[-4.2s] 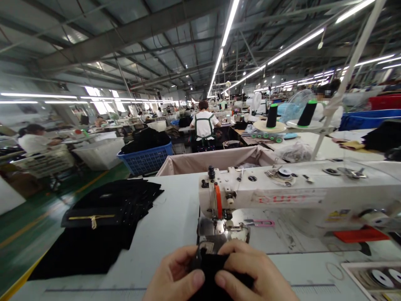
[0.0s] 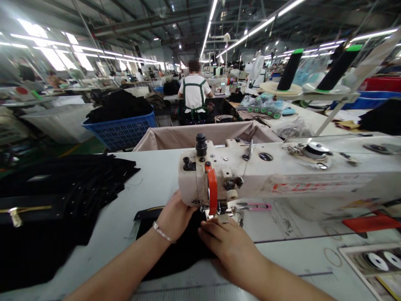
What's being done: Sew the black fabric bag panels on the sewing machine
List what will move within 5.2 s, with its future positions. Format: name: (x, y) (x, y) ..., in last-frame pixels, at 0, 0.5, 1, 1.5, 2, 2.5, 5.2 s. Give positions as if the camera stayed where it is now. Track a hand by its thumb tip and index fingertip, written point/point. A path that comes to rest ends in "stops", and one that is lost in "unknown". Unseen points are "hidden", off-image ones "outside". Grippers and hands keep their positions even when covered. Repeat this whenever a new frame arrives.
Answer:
black zippered bag panel: (175, 247) (170, 240) (168, 236) (169, 232) (170, 232) (170, 231) (167, 199)
left hand: (197, 206)/(202, 201) (180, 249)/(201, 225) (182, 244)/(202, 221) (180, 241)/(205, 221) (181, 239)/(205, 222) (181, 237)/(203, 219) unknown
right hand: (211, 252)/(196, 232) (224, 234)/(209, 234) (211, 245)/(203, 241) (215, 242)/(203, 240) (214, 249)/(203, 246) (228, 217)/(226, 215) (217, 246)/(204, 236)

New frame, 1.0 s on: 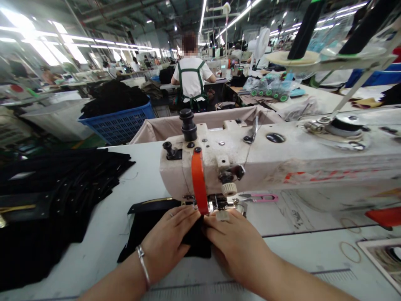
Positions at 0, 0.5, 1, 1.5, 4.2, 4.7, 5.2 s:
black zippered bag panel: (164, 232) (166, 228) (166, 228) (167, 226) (162, 194) (155, 254) (165, 261)
right hand: (211, 241)/(202, 236) (215, 238)/(202, 235) (215, 244)/(202, 242) (229, 210)/(227, 208) (217, 242)/(202, 232) (216, 240)/(201, 233) (213, 251)/(196, 238)

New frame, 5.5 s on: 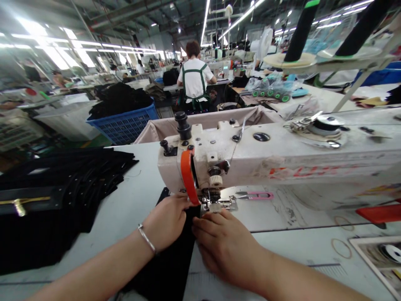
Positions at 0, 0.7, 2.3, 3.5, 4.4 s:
black zippered bag panel: (166, 255) (184, 245) (177, 240) (178, 194) (177, 192)
left hand: (182, 207)/(200, 206) (192, 247)/(201, 224) outside/(200, 296) (197, 215)/(203, 213) (192, 205)/(203, 207)
right hand: (202, 248)/(191, 233) (211, 259)/(202, 247) (211, 297)/(203, 297) (211, 226)/(203, 226) (209, 223)/(203, 225)

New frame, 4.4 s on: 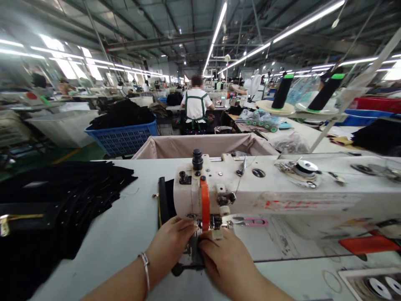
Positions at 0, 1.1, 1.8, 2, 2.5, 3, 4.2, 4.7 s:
black zippered bag panel: (175, 213) (166, 256) (158, 250) (158, 238) (162, 214) (161, 221) (162, 214) (164, 215)
left hand: (189, 229)/(200, 231) (189, 251)/(201, 246) (195, 272)/(206, 257) (195, 255)/(206, 246) (191, 238)/(196, 231) (195, 244)/(201, 243) (193, 228)/(200, 229) (191, 226)/(199, 228)
right hand: (207, 249)/(200, 252) (211, 258)/(198, 258) (211, 259)/(199, 253) (216, 252)/(199, 242) (223, 238)/(215, 234) (209, 248)/(203, 246) (210, 233)/(204, 236) (210, 233)/(203, 233)

